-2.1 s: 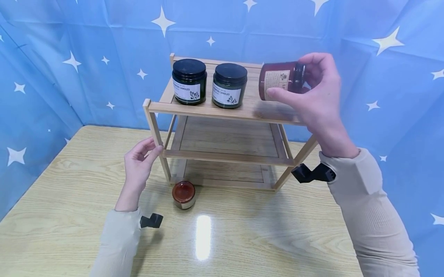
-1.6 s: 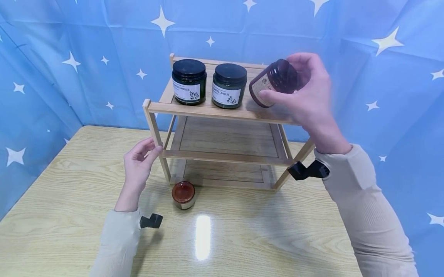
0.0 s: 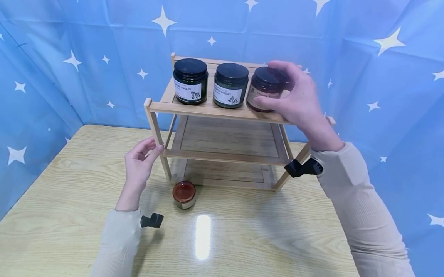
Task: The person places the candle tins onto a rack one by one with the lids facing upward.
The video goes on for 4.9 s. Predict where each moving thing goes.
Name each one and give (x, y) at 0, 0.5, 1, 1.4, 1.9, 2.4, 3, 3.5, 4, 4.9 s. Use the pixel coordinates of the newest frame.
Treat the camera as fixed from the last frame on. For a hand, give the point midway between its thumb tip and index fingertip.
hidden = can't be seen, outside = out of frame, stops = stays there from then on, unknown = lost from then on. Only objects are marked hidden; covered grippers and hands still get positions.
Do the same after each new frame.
right hand: (268, 82) (283, 83) (282, 105) (271, 127) (254, 157) (228, 181) (206, 193) (199, 190) (192, 193) (194, 195)

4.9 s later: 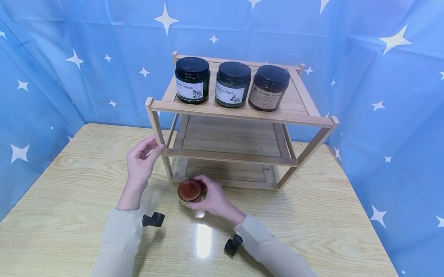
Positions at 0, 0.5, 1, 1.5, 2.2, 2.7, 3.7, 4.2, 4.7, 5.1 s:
amber candle jar with black lid: (191, 192) (200, 192) (215, 188) (232, 186) (258, 185) (286, 173) (326, 116) (329, 98) (326, 94) (325, 94)
right hand: (195, 195) (206, 193) (220, 189) (237, 188) (264, 186) (290, 175) (327, 114) (325, 98) (324, 93) (323, 91)

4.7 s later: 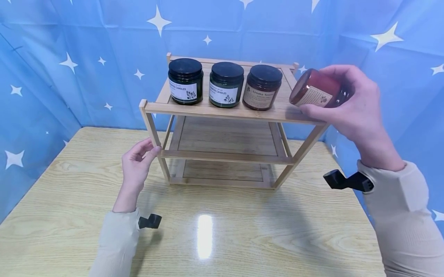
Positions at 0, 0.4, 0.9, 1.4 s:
amber candle jar with black lid: (318, 92) (316, 92) (307, 91) (299, 88)
right hand: (317, 91) (316, 90) (311, 90) (300, 84)

